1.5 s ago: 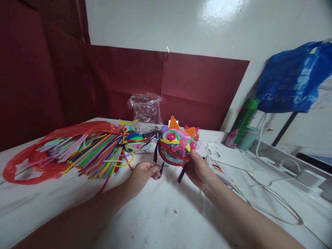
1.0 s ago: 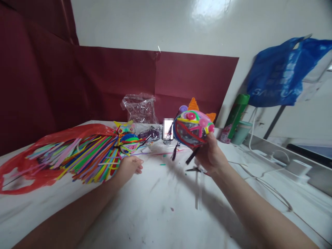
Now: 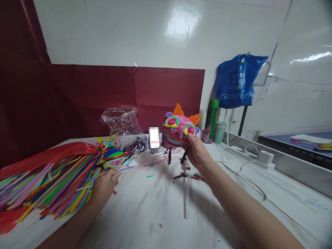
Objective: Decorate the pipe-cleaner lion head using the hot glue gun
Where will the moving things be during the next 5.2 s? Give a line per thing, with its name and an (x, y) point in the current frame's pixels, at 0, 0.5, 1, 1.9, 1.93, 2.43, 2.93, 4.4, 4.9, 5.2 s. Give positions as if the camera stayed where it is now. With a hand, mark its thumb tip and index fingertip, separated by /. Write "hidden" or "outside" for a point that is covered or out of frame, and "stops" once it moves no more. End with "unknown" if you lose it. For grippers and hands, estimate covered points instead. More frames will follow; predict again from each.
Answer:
pipe-cleaner lion head with orange ears and dark tassels: (180, 129) (182, 129) (190, 125) (219, 113) (218, 113) (204, 117) (203, 118) (217, 122) (204, 123) (189, 126)
left hand: (119, 174)/(117, 179) (119, 176)/(122, 178) (115, 174)/(115, 178) (116, 170)/(114, 175) (116, 170)/(114, 176) (115, 165)/(111, 171) (115, 170)/(113, 170) unknown
right hand: (188, 132)/(183, 129) (189, 132)/(185, 129) (197, 128)/(193, 125) (234, 117)/(223, 114) (232, 118)/(222, 114) (215, 123)/(208, 116) (213, 123)/(207, 116) (222, 122)/(220, 123) (208, 124)/(207, 122) (197, 128)/(193, 125)

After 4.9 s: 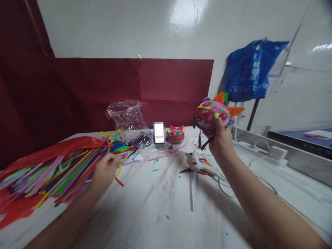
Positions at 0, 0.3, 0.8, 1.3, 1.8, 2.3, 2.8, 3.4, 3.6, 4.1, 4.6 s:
pipe-cleaner lion head with orange ears and dark tassels: (213, 116) (197, 119) (165, 146) (147, 168) (148, 167) (149, 166) (149, 166) (152, 162) (157, 157) (162, 159) (158, 160)
left hand: (119, 157)/(116, 163) (132, 168)/(126, 175) (131, 166)/(128, 160) (131, 179)/(138, 154) (135, 185)/(142, 158) (140, 182)/(142, 157) (139, 187)/(143, 156) (145, 181)/(142, 156) (146, 179)/(141, 158) (147, 179)/(146, 171) (146, 181)/(149, 176)
right hand: (218, 117)/(216, 116) (206, 121)/(201, 118) (181, 144)/(168, 141) (156, 180)/(151, 160) (156, 176)/(152, 160) (158, 173)/(153, 159) (159, 176)/(153, 159) (162, 164)/(156, 157) (169, 152)/(158, 155) (177, 152)/(161, 156) (172, 155)/(158, 155)

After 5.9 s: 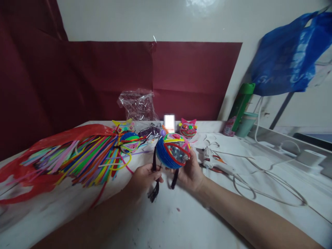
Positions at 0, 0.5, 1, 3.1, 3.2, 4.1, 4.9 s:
pipe-cleaner lion head with orange ears and dark tassels: (173, 151) (172, 152) (174, 150) (151, 150) (148, 150) (143, 154) (145, 155)
left hand: (163, 172)/(161, 172) (162, 170)/(163, 165) (157, 166)/(155, 162) unknown
right hand: (188, 146)/(174, 150) (187, 148)/(177, 146) (191, 145)/(178, 143) (163, 177)/(161, 156) (165, 172)/(162, 161) (169, 161)/(169, 162) (168, 170)/(158, 161)

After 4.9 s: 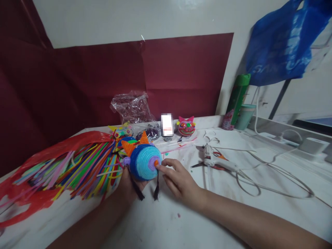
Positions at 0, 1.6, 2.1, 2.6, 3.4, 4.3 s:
pipe-cleaner lion head with orange ears and dark tassels: (143, 161) (140, 160) (143, 161) (149, 158) (163, 161) (161, 167)
left hand: (127, 160)/(143, 156) (122, 160)/(137, 150) (126, 160)/(139, 152) (145, 163)/(138, 154) (143, 161)/(145, 158) (145, 163)/(144, 166)
right hand: (167, 176)/(155, 168) (166, 170)/(171, 176) (159, 181)/(161, 179) (158, 183)/(163, 156) (175, 163)/(167, 154) (168, 175)/(165, 157)

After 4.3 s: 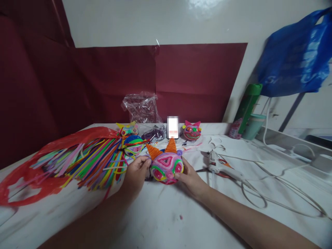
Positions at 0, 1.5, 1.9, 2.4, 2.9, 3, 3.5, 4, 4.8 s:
pipe-cleaner lion head with orange ears and dark tassels: (167, 167) (169, 160) (173, 153) (189, 139) (174, 152) (174, 151) (174, 150) (178, 147) (175, 147)
left hand: (152, 160)/(150, 164) (149, 158)/(148, 155) (156, 167)/(154, 167) (159, 172)/(157, 175) (169, 180)/(165, 169) (169, 180)/(165, 175) (159, 173)/(157, 174) (162, 175)/(160, 167) (164, 179)/(160, 181)
right hand: (174, 175)/(171, 157) (177, 165)/(173, 155) (181, 158)/(178, 149) (196, 146)/(192, 131) (188, 155)/(177, 148) (188, 152)/(178, 148) (188, 150)/(180, 148) (193, 147)/(182, 142) (186, 154)/(181, 142)

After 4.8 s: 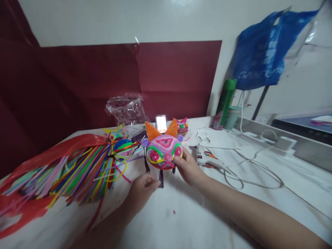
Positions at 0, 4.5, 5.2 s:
pipe-cleaner lion head with orange ears and dark tassels: (163, 151) (155, 169) (155, 170)
left hand: (157, 181)/(153, 184) (153, 182)/(142, 156) (153, 182)/(142, 159)
right hand: (173, 157)/(169, 145) (160, 183)/(158, 160) (161, 184)/(158, 160)

